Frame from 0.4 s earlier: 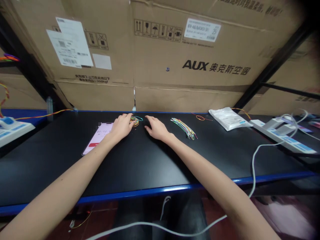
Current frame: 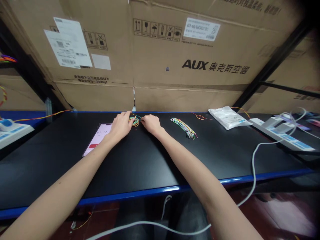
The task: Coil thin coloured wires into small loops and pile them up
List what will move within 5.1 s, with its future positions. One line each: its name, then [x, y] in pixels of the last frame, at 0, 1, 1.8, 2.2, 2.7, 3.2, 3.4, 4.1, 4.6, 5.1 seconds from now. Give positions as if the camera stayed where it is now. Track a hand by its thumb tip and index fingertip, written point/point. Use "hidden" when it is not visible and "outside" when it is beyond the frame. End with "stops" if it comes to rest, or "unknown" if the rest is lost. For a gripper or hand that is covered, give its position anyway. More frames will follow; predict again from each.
left hand: [133, 119]/[131, 114] [134, 120]/[134, 115] [134, 123]/[137, 121] [133, 123]/[136, 120] [134, 123]/[135, 120] [136, 124]/[133, 116] [135, 123]/[131, 113] [137, 126]/[136, 123] [157, 142]/[157, 133] [162, 151]/[163, 140]
right hand: [142, 121]/[142, 123] [143, 122]/[140, 121] [137, 125]/[137, 127] [140, 123]/[138, 123] [144, 120]/[142, 121] [144, 115]/[143, 117] [141, 114]/[140, 115] [170, 116]/[167, 115] [178, 121]/[177, 121] [179, 121]/[177, 122]

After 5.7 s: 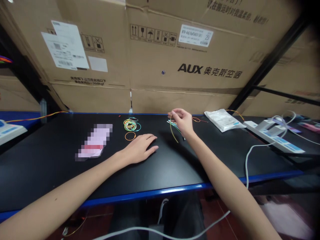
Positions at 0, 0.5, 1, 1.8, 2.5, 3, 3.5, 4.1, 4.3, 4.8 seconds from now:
thin yellow wire: [172, 131] [152, 135] [151, 139] [161, 136] [155, 129] [157, 127] [155, 127] [154, 130] [152, 134] [155, 128]
left hand: [157, 147]/[158, 140] [153, 135]/[154, 140] [153, 136]/[154, 142] [149, 138]/[160, 133] [146, 139]/[161, 139] [154, 132]/[159, 129] [143, 121]/[146, 126] [142, 121]/[149, 122] [145, 124]/[151, 127] [145, 123]/[150, 120]
right hand: [172, 112]/[172, 112] [157, 119]/[156, 120] [157, 122]/[155, 123] [163, 116]/[162, 120] [164, 115]/[164, 121] [163, 116]/[163, 120] [167, 112]/[167, 116] [164, 115]/[161, 116] [161, 119]/[157, 119] [164, 119]/[161, 113]

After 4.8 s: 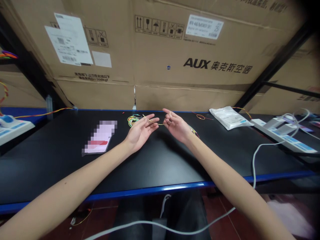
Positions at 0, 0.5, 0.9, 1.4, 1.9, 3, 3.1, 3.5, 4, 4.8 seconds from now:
thin yellow wire: [159, 125] [158, 128] [157, 129] [160, 131] [157, 132] [156, 132] [156, 133] [154, 136] [152, 135] [159, 133]
left hand: [149, 119]/[155, 116] [152, 121]/[154, 120] [150, 121]/[154, 119] [157, 126]/[156, 126] [155, 129]/[155, 130] [155, 130]/[155, 133] [154, 131]/[155, 133] [153, 132]/[154, 134] [152, 131]/[153, 134] [156, 131]/[155, 133]
right hand: [168, 116]/[166, 110] [166, 115]/[166, 115] [163, 121]/[159, 120] [164, 122]/[158, 121] [162, 125]/[156, 126] [160, 128]/[156, 129] [160, 128]/[156, 131] [159, 131]/[155, 133] [155, 133]/[154, 131] [161, 127]/[158, 130]

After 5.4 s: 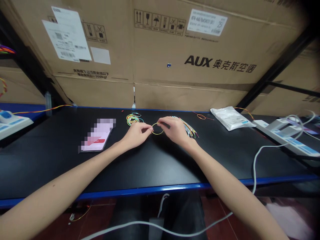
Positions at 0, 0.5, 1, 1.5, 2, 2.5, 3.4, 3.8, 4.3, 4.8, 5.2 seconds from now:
left hand: [153, 129]/[153, 135] [150, 130]/[151, 132] [151, 130]/[151, 133] [150, 129]/[151, 132] [149, 126]/[150, 130] [153, 132]/[154, 121] [153, 132]/[152, 124] [153, 135]/[155, 128] [152, 134]/[154, 128] [151, 132]/[152, 125] [152, 131]/[153, 124]
right hand: [158, 125]/[157, 125] [157, 126]/[154, 128] [158, 127]/[158, 127] [159, 126]/[155, 128] [156, 126]/[156, 128] [157, 123]/[157, 127] [157, 132]/[153, 123] [158, 134]/[155, 126] [159, 133]/[154, 127] [158, 132]/[156, 124] [157, 120]/[153, 119]

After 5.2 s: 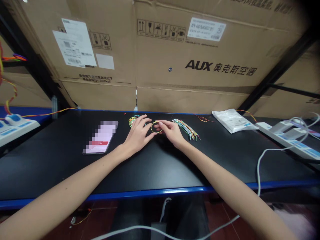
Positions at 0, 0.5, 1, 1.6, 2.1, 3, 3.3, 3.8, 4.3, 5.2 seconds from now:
thin yellow wire: [157, 127] [170, 122] [165, 123] [164, 127] [169, 120] [171, 122] [168, 124] [166, 124] [167, 124] [156, 128]
left hand: [155, 133]/[155, 126] [155, 133]/[155, 122] [155, 134]/[154, 126] [156, 137]/[156, 131] [156, 137]/[156, 132] [157, 139]/[156, 135] [156, 139]/[157, 135] [158, 143]/[156, 132] [158, 143]/[155, 133] [150, 127]/[151, 132]
right hand: [159, 123]/[155, 122] [171, 119]/[168, 120] [172, 116]/[164, 119] [162, 129]/[161, 123] [171, 119]/[168, 117] [170, 117]/[169, 118] [172, 117]/[166, 115] [172, 117]/[163, 116] [169, 119]/[164, 117] [155, 137]/[153, 119]

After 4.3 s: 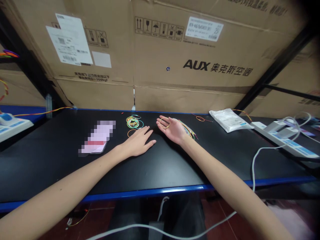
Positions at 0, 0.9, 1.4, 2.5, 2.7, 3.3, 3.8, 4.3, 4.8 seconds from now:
thin yellow wire: [165, 123] [153, 128] [151, 127] [151, 130] [135, 119] [132, 121] stops
left hand: [155, 143]/[153, 132] [148, 126]/[149, 132] [148, 126]/[148, 132] [151, 137]/[152, 126] [139, 124]/[136, 118] [135, 124]/[130, 117] [138, 123]/[136, 120] [138, 134]/[138, 127] [137, 137]/[138, 131]
right hand: [167, 118]/[162, 116] [152, 137]/[151, 118] [154, 134]/[152, 121] [154, 137]/[151, 125] [156, 132]/[154, 123] [156, 133]/[154, 127] [168, 120]/[166, 117] [176, 119]/[174, 118] [173, 120]/[172, 120]

